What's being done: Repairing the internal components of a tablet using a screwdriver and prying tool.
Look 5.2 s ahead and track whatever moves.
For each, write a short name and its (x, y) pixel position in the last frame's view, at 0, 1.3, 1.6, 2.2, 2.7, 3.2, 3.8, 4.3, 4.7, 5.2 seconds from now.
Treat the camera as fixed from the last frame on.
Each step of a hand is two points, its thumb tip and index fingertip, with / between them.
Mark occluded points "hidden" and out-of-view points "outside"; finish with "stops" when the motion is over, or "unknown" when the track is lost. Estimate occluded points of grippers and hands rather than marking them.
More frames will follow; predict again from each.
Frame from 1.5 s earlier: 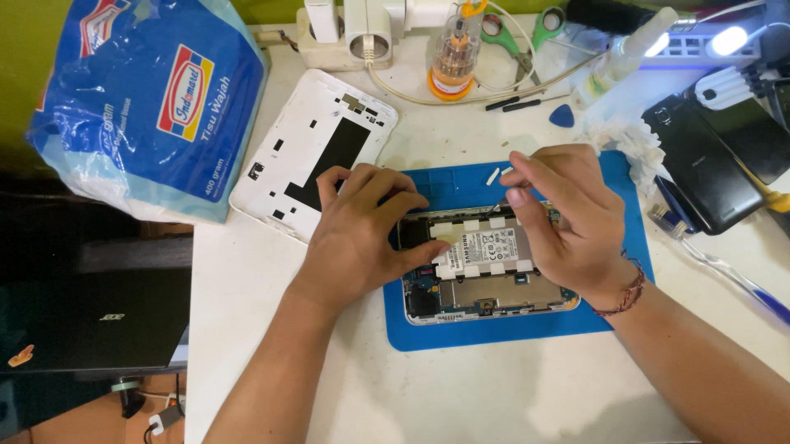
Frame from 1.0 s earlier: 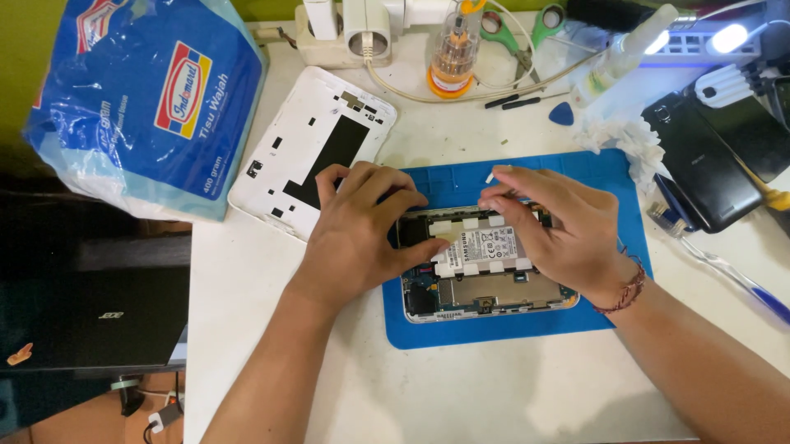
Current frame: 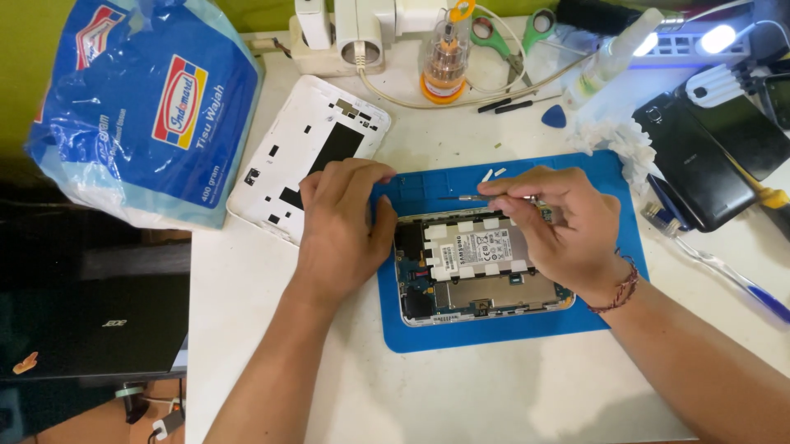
small silver precision screwdriver: (491, 197) (460, 200) (462, 199) (466, 206) (466, 205) (466, 205) (467, 208) (466, 211) (497, 188) (571, 187)
left hand: (382, 198)/(393, 177) (374, 206)/(394, 188) (380, 202)/(395, 185) (403, 197)/(396, 186) (400, 197)/(402, 195) (398, 195)/(402, 196) (402, 196)/(404, 202) (414, 202)/(414, 209) (444, 229)/(425, 177) (487, 290)/(476, 220)
right hand: (507, 200)/(515, 191) (469, 205)/(458, 207) (476, 202)/(462, 204) (479, 206)/(469, 206) (481, 205)/(469, 210) (482, 207)/(471, 208) (483, 207)/(471, 211) (488, 208)/(480, 206) (530, 181)/(516, 179) (613, 155)/(583, 164)

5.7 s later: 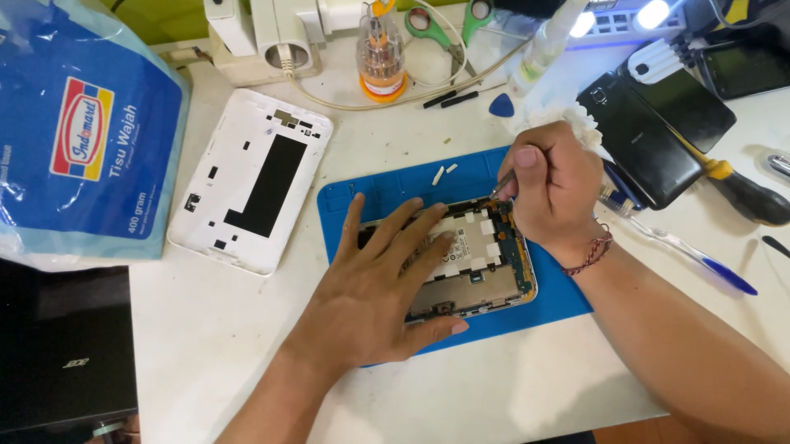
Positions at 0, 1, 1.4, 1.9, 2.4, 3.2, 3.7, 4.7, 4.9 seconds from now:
small silver precision screwdriver: (505, 181) (490, 187) (493, 187) (489, 183) (494, 186) (488, 184) (484, 195) (488, 184) (490, 189)
left hand: (467, 322)/(451, 241) (457, 315)/(446, 240) (458, 317)/(447, 240) (458, 317)/(448, 240) (459, 316)/(448, 241) (417, 255)/(403, 201) (419, 253)/(403, 203) stops
right hand: (531, 152)/(510, 157) (485, 169)/(494, 165) (491, 170)/(506, 162) (493, 172)/(493, 157) (484, 175)/(509, 176) (489, 171)/(496, 160) (465, 199)/(484, 186) (494, 178)/(488, 150) (475, 183)/(493, 181)

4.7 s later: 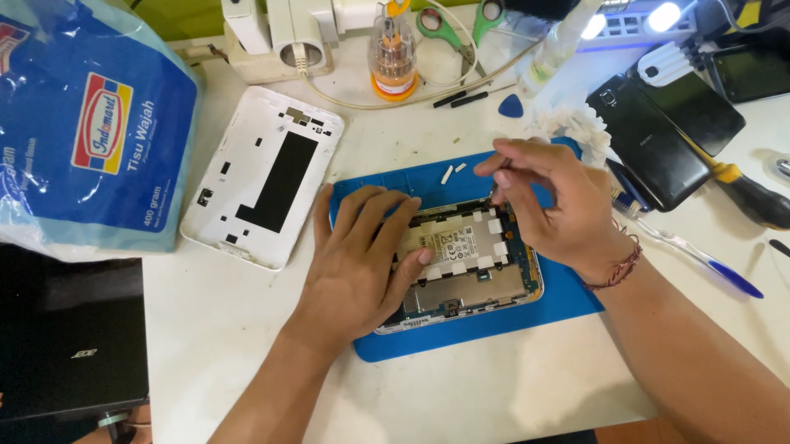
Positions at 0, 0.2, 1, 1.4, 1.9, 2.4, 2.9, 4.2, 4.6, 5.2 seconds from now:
small silver precision screwdriver: (497, 183) (499, 188) (494, 187) (512, 162) (447, 167) (403, 185) (403, 186) (411, 199) stops
left hand: (428, 249)/(416, 206) (428, 250)/(415, 205) (394, 216)/(383, 197) (351, 193)/(354, 187) (320, 179)/(320, 186) (317, 180)/(317, 184) (325, 182)/(323, 179) (357, 198)/(352, 202) stops
right hand: (504, 177)/(499, 149) (484, 182)/(502, 181) (486, 179)/(505, 166) (508, 149)/(519, 148) (457, 175)/(449, 159) (420, 194)/(401, 181) (422, 191)/(400, 182) (436, 208)/(417, 195) stops

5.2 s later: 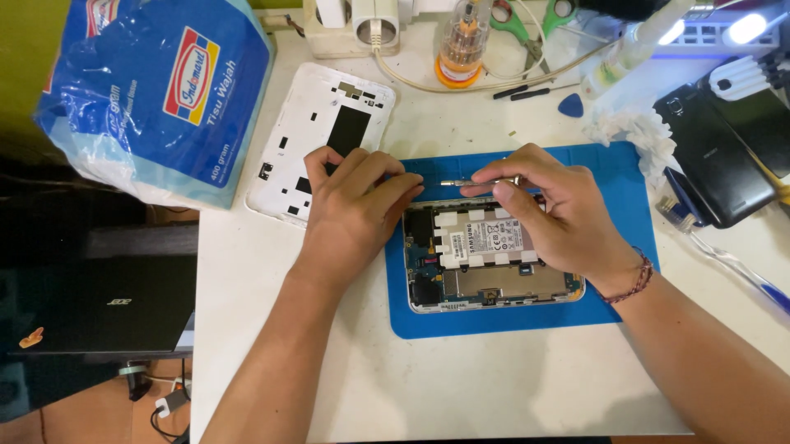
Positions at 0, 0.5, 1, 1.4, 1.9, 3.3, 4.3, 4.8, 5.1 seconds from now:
small silver precision screwdriver: (473, 183) (474, 183) (474, 183) (496, 174) (437, 206) (432, 221) (418, 222) (409, 227) (409, 229)
left hand: (417, 177)/(414, 180) (416, 176)/(416, 180) (427, 184)/(418, 179) (374, 189)/(398, 166) (411, 190)/(403, 175) (419, 193)/(404, 177) stops
right hand: (498, 192)/(477, 178) (501, 193)/(479, 176) (501, 192)/(478, 177) (525, 170)/(505, 165) (447, 191)/(435, 202) (431, 217)/(422, 225) (412, 226)/(415, 200) (410, 225)/(402, 215) (410, 227)/(404, 223)

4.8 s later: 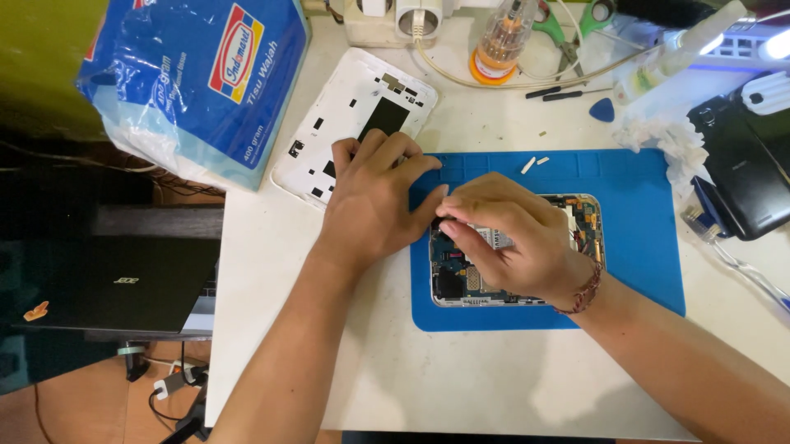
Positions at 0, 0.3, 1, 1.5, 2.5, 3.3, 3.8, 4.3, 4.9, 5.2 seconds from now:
small silver precision screwdriver: (446, 218) (445, 220) (438, 218) (442, 223) (443, 223) (441, 220) (448, 215) (446, 216) (488, 150) (473, 149)
left hand: (446, 186)/(435, 171) (447, 185)/(433, 171) (440, 190)/(434, 171) (448, 183)/(436, 170) (436, 165)/(434, 172) (406, 159)/(421, 143) (416, 160)/(422, 155) stops
right hand: (445, 217)/(441, 205) (445, 219)/(443, 214) (429, 219)/(423, 213) (437, 228)/(443, 219) (439, 225)/(442, 218) (440, 221)/(429, 210) (449, 217)/(450, 207) (443, 215)/(439, 203) (500, 149)/(497, 133) (485, 150)/(476, 139)

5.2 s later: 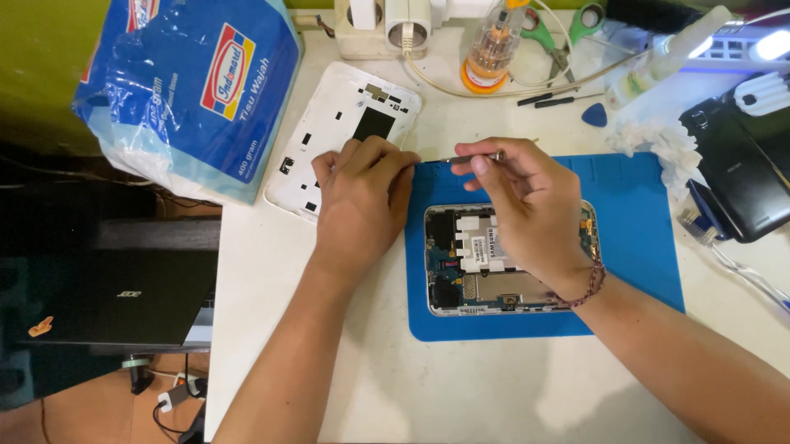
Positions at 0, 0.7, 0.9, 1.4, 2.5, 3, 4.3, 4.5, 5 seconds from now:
small silver precision screwdriver: (463, 159) (466, 159) (473, 158) (472, 158) (470, 160) (472, 202) (432, 254) (429, 253) (424, 259)
left hand: (405, 168)/(414, 163) (406, 171)/(413, 163) (420, 179)/(417, 166) (418, 175)/(421, 171) (416, 173)/(419, 171) (419, 185)/(419, 172) (439, 195)/(418, 173) stops
right hand: (474, 159)/(466, 149) (480, 158)/(470, 152) (489, 154)/(480, 149) (488, 153)/(479, 151) (485, 156)/(476, 154) (487, 178)/(475, 180) (432, 257)/(413, 239) (429, 253)/(417, 239) (424, 259)/(407, 253)

